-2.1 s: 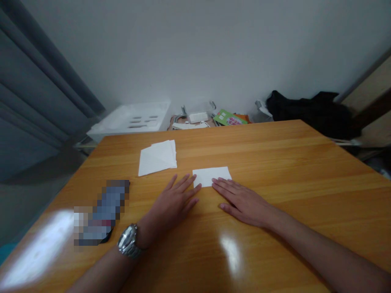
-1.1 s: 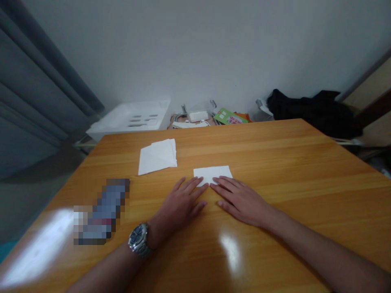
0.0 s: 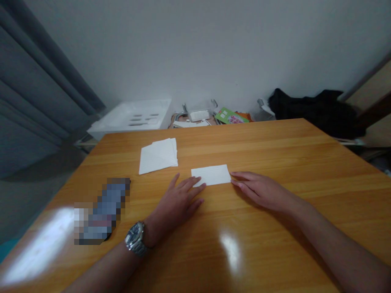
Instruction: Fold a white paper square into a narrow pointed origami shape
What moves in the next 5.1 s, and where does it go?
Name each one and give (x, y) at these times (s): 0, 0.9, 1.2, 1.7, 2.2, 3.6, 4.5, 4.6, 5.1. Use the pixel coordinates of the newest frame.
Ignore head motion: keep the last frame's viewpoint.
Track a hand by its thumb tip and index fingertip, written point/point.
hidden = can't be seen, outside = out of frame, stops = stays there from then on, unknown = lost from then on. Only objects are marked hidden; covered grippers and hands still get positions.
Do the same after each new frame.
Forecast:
folded white paper: (211, 175) (212, 182) stops
left hand: (201, 200)/(206, 187) (202, 199)/(204, 181) (202, 197)/(202, 179) (206, 208)/(207, 187) (204, 204)/(208, 188) (204, 199)/(206, 198) (203, 194)/(204, 195) (203, 194)/(201, 195) (202, 191)/(203, 174)
right hand: (239, 185)/(231, 181) (228, 207)/(216, 191) (227, 214)/(215, 197) (223, 209)/(211, 195) (224, 210)/(213, 195) (222, 202)/(218, 199) (221, 188)/(222, 190) (220, 186)/(225, 191) (218, 182)/(221, 185)

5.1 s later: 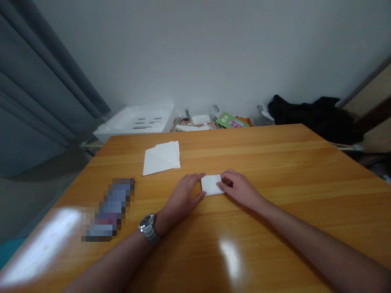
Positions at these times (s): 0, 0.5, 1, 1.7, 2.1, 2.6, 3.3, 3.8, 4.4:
folded white paper: (213, 185) (212, 185) (211, 191) stops
left hand: (203, 192)/(205, 176) (203, 192)/(207, 181) (203, 191)/(204, 182) (201, 193)/(202, 185) (202, 193)/(201, 186) (202, 189)/(202, 186) (204, 188)/(203, 184) stops
right hand: (219, 183)/(221, 186) (219, 185)/(215, 177) (219, 191)/(216, 182) (219, 194)/(216, 184) (218, 193)/(216, 185) (218, 191)/(216, 185) (216, 188)/(216, 186) stops

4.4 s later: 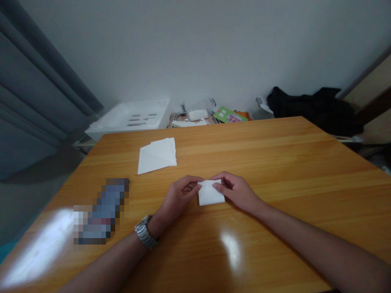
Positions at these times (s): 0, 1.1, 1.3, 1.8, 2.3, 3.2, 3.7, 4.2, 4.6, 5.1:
folded white paper: (211, 192) (212, 192) (213, 189) (212, 188) (215, 196) (216, 184) (216, 185) (215, 188) (216, 194) (216, 195)
left hand: (201, 187)/(203, 183) (203, 185)/(201, 182) (207, 183)/(203, 187) (209, 179)/(207, 182) (213, 184)/(212, 187) (212, 184)/(213, 181) (209, 182)/(210, 182) (208, 181)/(208, 185) (211, 185)/(212, 189) (211, 186)/(213, 189)
right hand: (215, 186)/(213, 182) (216, 184)/(214, 181) (217, 183)/(215, 179) (218, 184)/(216, 179) (217, 185)/(217, 189) (222, 177)/(222, 180) (222, 177)/(222, 181) (220, 180)/(223, 186) (219, 182)/(219, 186) (220, 182)/(220, 187)

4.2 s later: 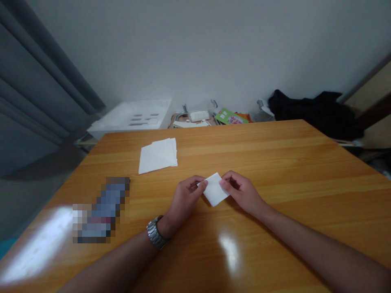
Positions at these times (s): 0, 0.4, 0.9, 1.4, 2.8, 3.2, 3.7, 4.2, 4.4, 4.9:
folded white paper: (215, 189) (216, 195) (216, 196) (218, 192) (216, 187) (216, 187) (218, 184) (219, 181) (219, 181) (222, 181)
left hand: (209, 182)/(208, 186) (211, 186)/(212, 189) (212, 187)/(213, 190) (210, 183)/(214, 185) (209, 182)/(210, 189) (209, 182)/(210, 187) (211, 184)/(209, 193) (212, 186)/(212, 193) (213, 186)/(213, 193) (212, 196)/(216, 188)
right hand: (221, 181)/(223, 187) (220, 183)/(220, 187) (220, 183)/(220, 188) (223, 179)/(223, 184) (223, 178)/(227, 188) (223, 178)/(226, 187) (225, 176)/(228, 185) (227, 174)/(230, 183) stops

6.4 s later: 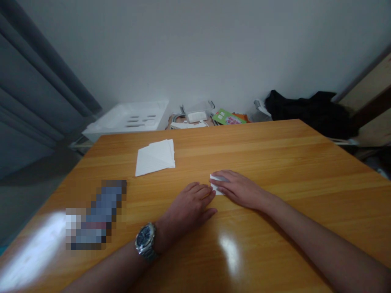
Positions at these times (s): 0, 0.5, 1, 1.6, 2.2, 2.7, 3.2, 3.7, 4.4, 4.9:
folded white paper: (220, 184) (220, 184) (215, 183) (214, 182) (215, 181) (214, 182) (215, 184) (214, 183) (211, 176) (211, 182)
left hand: (216, 211)/(218, 196) (215, 210)/(218, 195) (213, 208)/(219, 195) (214, 210)/(218, 195) (215, 213)/(222, 197) (216, 214)/(220, 196) (216, 215)/(220, 196) (215, 213)/(220, 195) (210, 197)/(214, 186) (205, 190)/(201, 174)
right hand: (219, 190)/(210, 184) (219, 182)/(210, 175) (221, 180)/(212, 170) (223, 183)/(214, 174) (222, 186)/(214, 173) (222, 185)/(214, 173) (220, 182)/(211, 172) (220, 181)/(213, 170) (221, 183)/(215, 170) (222, 187)/(214, 174)

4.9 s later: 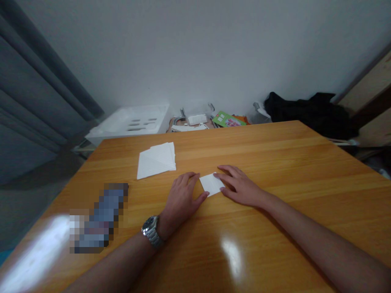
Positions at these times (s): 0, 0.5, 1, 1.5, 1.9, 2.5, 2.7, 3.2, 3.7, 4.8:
left hand: (206, 192)/(202, 176) (206, 193)/(202, 177) (206, 194)/(205, 181) (208, 197)/(209, 184) (209, 198)/(213, 187) (210, 199)/(209, 183) (210, 199)/(209, 183) (211, 201)/(214, 187) (212, 202)/(216, 189) (213, 207)/(217, 193)
right hand: (223, 189)/(215, 176) (222, 190)/(215, 177) (220, 190)/(214, 172) (220, 184)/(217, 183) (225, 183)/(222, 184) (225, 190)/(216, 186) (227, 192)/(217, 189) (229, 191)/(216, 188) (232, 190)/(219, 184) (229, 187)/(225, 187)

